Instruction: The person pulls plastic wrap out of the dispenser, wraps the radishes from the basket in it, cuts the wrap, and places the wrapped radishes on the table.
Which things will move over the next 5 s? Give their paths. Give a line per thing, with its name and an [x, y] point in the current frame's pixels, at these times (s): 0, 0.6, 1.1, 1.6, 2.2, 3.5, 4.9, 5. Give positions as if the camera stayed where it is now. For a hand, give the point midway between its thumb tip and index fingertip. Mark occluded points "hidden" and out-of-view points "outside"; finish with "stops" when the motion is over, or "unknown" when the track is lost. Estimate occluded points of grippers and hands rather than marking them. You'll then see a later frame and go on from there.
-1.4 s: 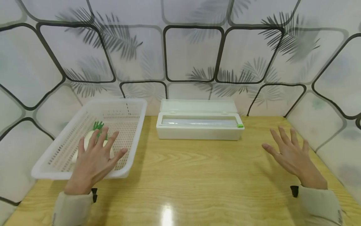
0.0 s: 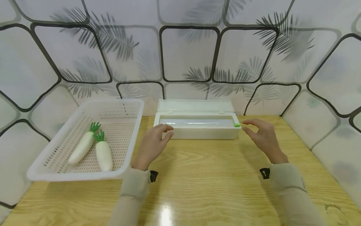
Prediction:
left hand: [174, 132] [172, 125] [170, 125] [168, 125] [167, 124] [168, 118] [168, 111] [168, 110]
right hand: [243, 125] [235, 124] [231, 124] [230, 125] [229, 123] [228, 117] [230, 111] [231, 110]

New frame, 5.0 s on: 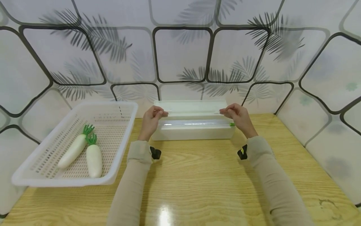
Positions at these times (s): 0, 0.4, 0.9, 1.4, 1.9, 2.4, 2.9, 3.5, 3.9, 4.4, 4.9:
clear plastic wrap sheet: [194, 117] [194, 115] [194, 114] [195, 113] [195, 111] [195, 109] [196, 108] [197, 105] [197, 103] [198, 102] [199, 106]
left hand: [163, 111] [163, 108] [163, 105] [162, 102] [161, 99] [159, 95] [157, 91] [156, 86] [154, 83] [154, 81] [153, 89]
right hand: [226, 110] [226, 107] [228, 106] [230, 103] [234, 99] [237, 95] [240, 91] [246, 86] [249, 82] [252, 81] [256, 88]

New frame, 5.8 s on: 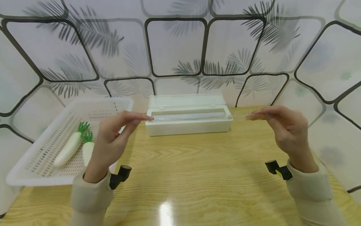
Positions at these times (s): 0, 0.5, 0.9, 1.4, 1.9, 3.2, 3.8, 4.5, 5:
clear plastic wrap sheet: [195, 117] [196, 137] [195, 150] [194, 156] stops
left hand: [144, 119] [150, 158] [156, 182] [160, 195] [161, 197] [156, 199] [155, 198] [150, 196] [133, 167]
right hand: [258, 114] [256, 143] [250, 167] [237, 185] [232, 187] [237, 185] [238, 185] [245, 173] [225, 162]

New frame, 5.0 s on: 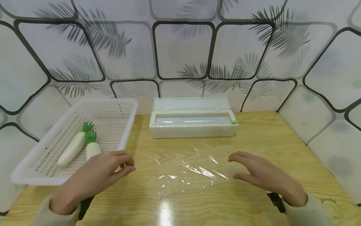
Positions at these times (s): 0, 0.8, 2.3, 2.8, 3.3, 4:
left hand: [136, 170] [108, 137] [93, 135] unknown
right hand: [230, 168] [218, 166] [235, 191] stops

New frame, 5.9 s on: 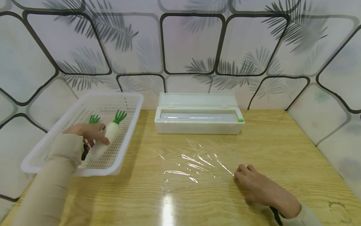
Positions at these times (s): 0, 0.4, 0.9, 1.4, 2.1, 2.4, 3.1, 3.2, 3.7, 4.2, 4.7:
white radish with green leaves: [107, 136] [106, 128] [106, 122] [115, 123] [130, 125] [135, 128] [156, 136] [159, 138] [168, 143] [176, 147] [185, 150]
left hand: [106, 135] [106, 127] [109, 125] [116, 127] [129, 130] [135, 134] [155, 143] [157, 145] [167, 148] [174, 153] [182, 155]

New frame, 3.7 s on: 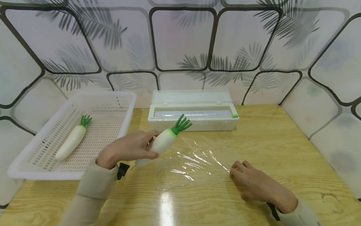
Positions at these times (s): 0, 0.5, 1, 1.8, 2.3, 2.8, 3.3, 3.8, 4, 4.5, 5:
white radish with green leaves: [161, 143] [170, 146] [179, 149] [190, 154] [197, 161] [198, 153] [202, 151] [202, 158] stops
left hand: [161, 148] [168, 152] [177, 154] [187, 157] [192, 159] [194, 153] [197, 150] [194, 158] [193, 157] [179, 163] [170, 180]
right hand: [236, 186] [236, 185] [235, 186] [235, 185] [235, 186] [235, 186] [236, 186] [235, 186] [235, 186] [235, 172] [240, 177]

